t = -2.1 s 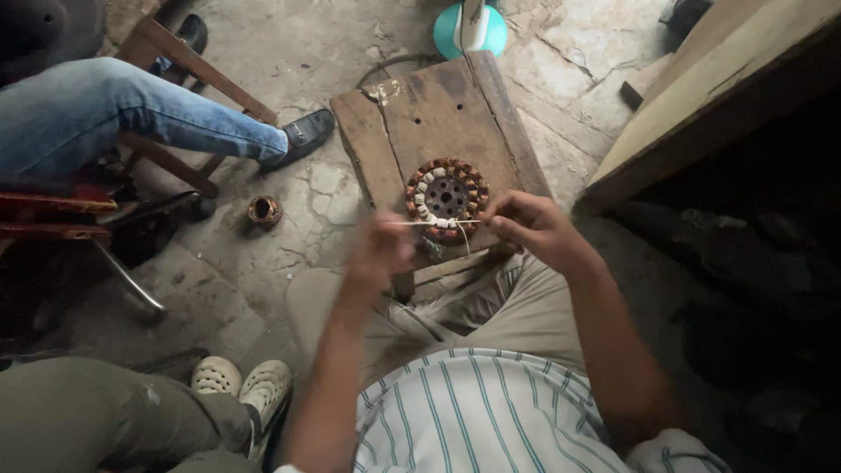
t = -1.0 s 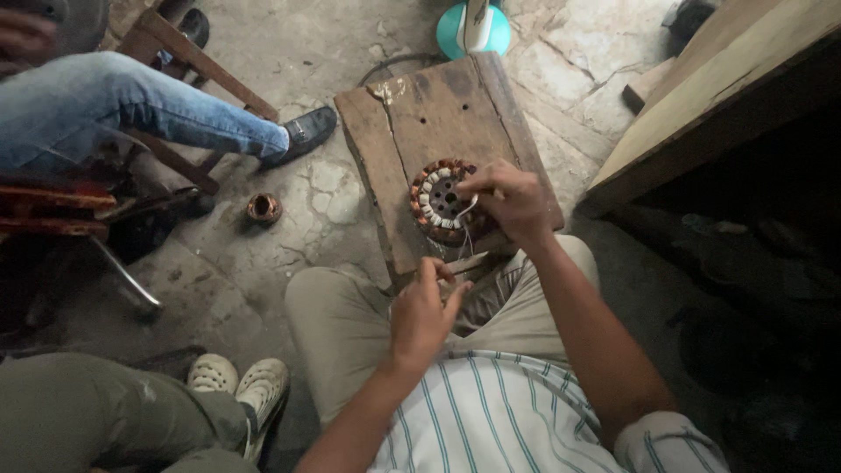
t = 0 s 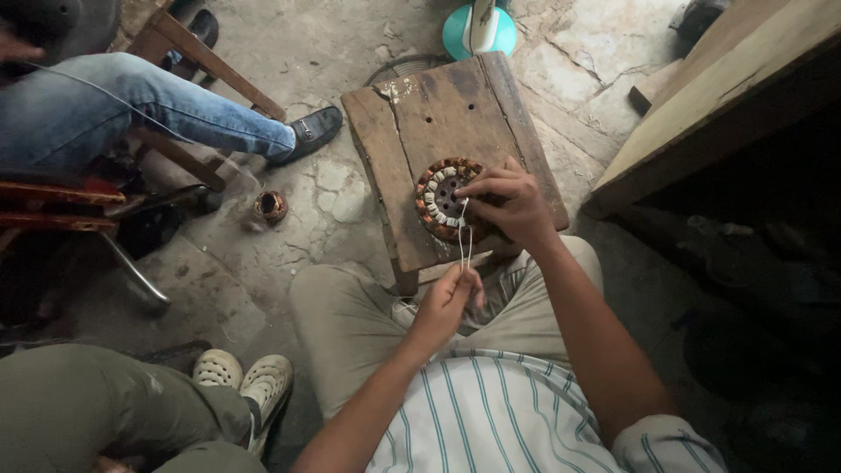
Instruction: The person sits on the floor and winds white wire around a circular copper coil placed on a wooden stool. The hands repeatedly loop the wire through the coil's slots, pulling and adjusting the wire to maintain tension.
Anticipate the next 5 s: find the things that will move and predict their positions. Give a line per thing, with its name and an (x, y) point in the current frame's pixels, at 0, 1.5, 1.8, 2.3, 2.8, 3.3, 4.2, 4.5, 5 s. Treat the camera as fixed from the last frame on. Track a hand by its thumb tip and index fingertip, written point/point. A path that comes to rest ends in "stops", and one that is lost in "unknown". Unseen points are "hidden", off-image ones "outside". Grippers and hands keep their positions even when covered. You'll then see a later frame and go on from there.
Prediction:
white wire: (465, 239) (453, 239) (455, 238) (457, 243) (461, 256) (458, 247) (468, 235) (462, 243) (461, 251)
left hand: (470, 272)/(480, 288) (440, 273)/(448, 287) (445, 271)/(450, 284) (449, 278)/(451, 287) (439, 303)/(439, 281) (443, 287)/(441, 263) (459, 240)/(441, 233) (459, 209)/(455, 201) (465, 201)/(475, 196)
right hand: (471, 206)/(462, 192) (475, 207)/(460, 195) (476, 205)/(463, 196) (478, 210)/(469, 203) (482, 218)/(474, 203) (474, 242)/(485, 235) (477, 290)/(473, 279) (467, 242)/(477, 244) (472, 288)/(484, 293)

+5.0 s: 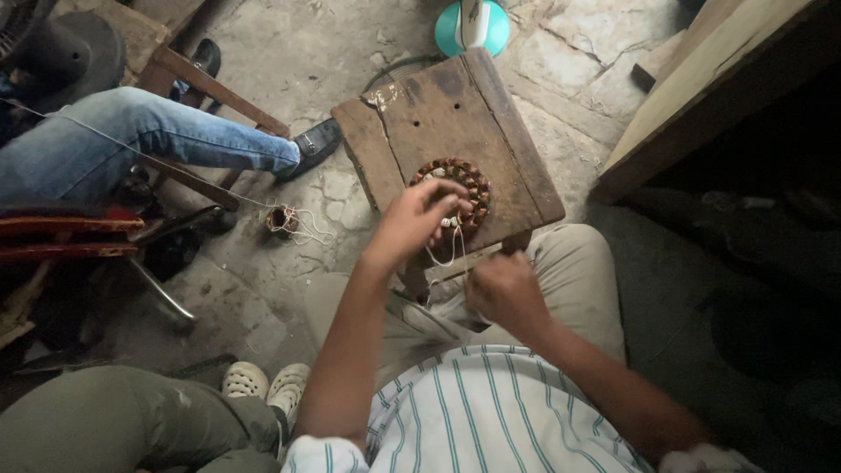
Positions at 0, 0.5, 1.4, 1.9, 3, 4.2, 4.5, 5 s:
left hand: (453, 201)/(463, 195) (457, 228)/(473, 207) (441, 227)/(473, 223) (444, 229)/(474, 222) (395, 206)/(436, 218) (394, 213)/(427, 222) (397, 214)/(430, 211) (447, 158)/(474, 160)
right hand: (471, 286)/(483, 289) (468, 255)/(482, 246) (461, 244)/(469, 244) (487, 269)/(492, 265) (466, 263)/(474, 261) (470, 253)/(487, 248) (477, 258)/(489, 261) (489, 282)/(495, 276)

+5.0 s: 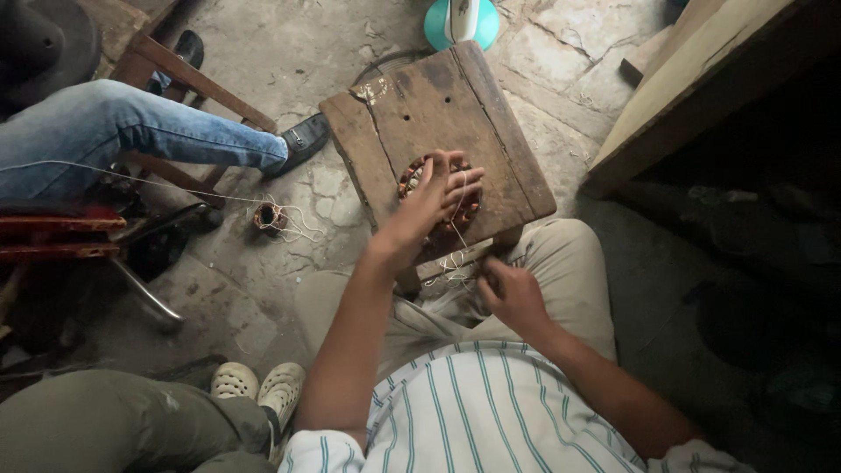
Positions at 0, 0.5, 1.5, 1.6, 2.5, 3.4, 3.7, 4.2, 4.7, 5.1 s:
white wire: (459, 240) (458, 248) (456, 260) (459, 266) (463, 230) (479, 240) (458, 238) (467, 249) (487, 270) (474, 268)
left hand: (435, 156)/(462, 158) (454, 204)/(446, 189) (448, 208)/(444, 199) (461, 227)/(455, 218) (441, 321)/(448, 302) (423, 336)/(420, 332) (432, 296)/(410, 253) (439, 294)/(440, 291) (457, 302)/(466, 298) (418, 341)/(423, 324)
right hand: (479, 280)/(486, 274) (478, 309)/(481, 305) (480, 323)/(476, 323) (481, 327)/(478, 323) (497, 221)/(470, 223) (531, 191)/(514, 209) (497, 219)/(476, 233) (512, 233)/(506, 255) (524, 249)/(529, 272) (514, 258)/(519, 275)

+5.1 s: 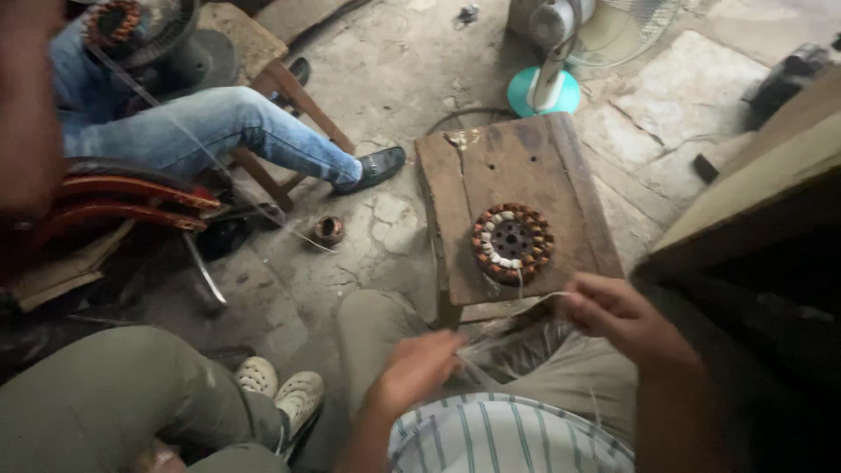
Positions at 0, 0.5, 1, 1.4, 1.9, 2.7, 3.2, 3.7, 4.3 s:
white wire: (522, 305) (523, 297) (526, 299) (522, 288) (509, 312) (518, 287) (515, 270) (508, 263) (505, 261)
left hand: (448, 367)/(455, 352) (507, 325)/(501, 329) (497, 325)/(496, 315) (510, 324)/(507, 318) (468, 357)/(463, 351) (507, 318)/(503, 305) (498, 262)/(502, 260) (500, 295)/(484, 279) (510, 288)/(493, 282)
right hand: (571, 301)/(571, 319) (554, 294)/(551, 314) (556, 293)/(554, 314) (526, 314)/(524, 328) (548, 305)/(540, 315) (521, 318)/(513, 305) (525, 261)/(527, 256) (524, 236)/(526, 230) (521, 236)/(530, 230)

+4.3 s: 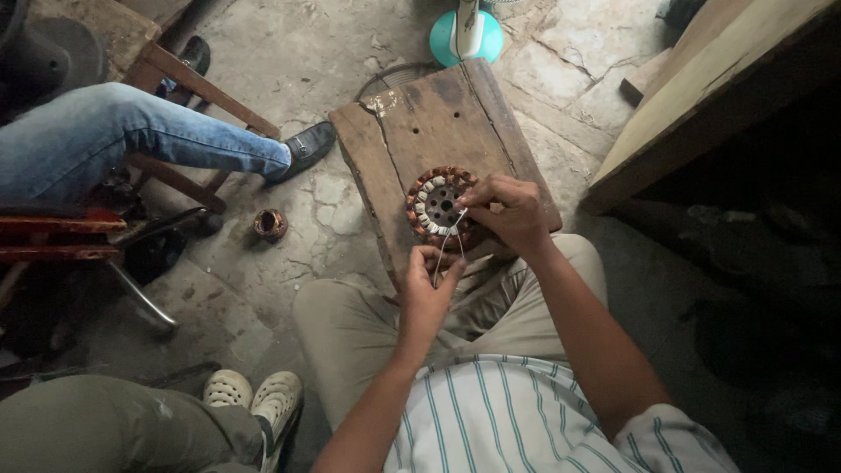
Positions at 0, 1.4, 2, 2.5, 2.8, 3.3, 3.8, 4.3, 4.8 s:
white wire: (451, 236) (453, 226) (461, 227) (463, 220) (466, 221) (459, 224) (454, 238) (453, 234) (451, 231)
left hand: (462, 263)/(445, 259) (445, 259)/(440, 244) stops
right hand: (462, 208)/(469, 201) (470, 198)/(471, 186) (474, 197)/(468, 186) (480, 197)/(470, 185) (479, 195)/(471, 185) (473, 204)/(463, 192) (465, 208)/(458, 194) (463, 211)/(455, 203) (463, 203)/(456, 194)

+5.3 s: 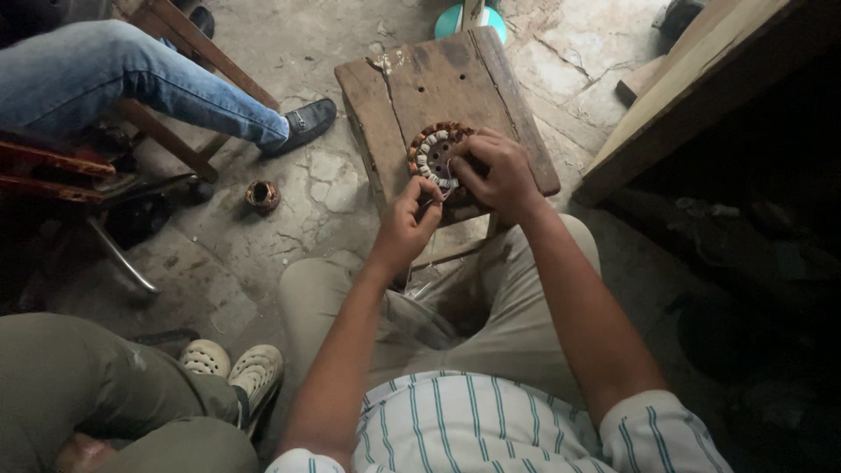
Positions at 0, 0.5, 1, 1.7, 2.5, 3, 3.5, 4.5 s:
white wire: (448, 184) (442, 194) (441, 193) (445, 187) (443, 229) (444, 203) (451, 203) (452, 204)
left hand: (439, 208)/(438, 201) (436, 212)/(431, 198) (437, 212)/(431, 183) (441, 205)/(437, 195) (451, 159)/(464, 150) (460, 232)/(466, 214) (462, 238)/(465, 213) (459, 221)/(476, 206)
right hand: (455, 162)/(455, 154) (459, 177)/(457, 170) (476, 171)/(471, 158) (462, 211)/(475, 215) (470, 232)/(482, 235) (460, 281)/(464, 277) (472, 253)/(477, 239) (459, 254)/(459, 250)

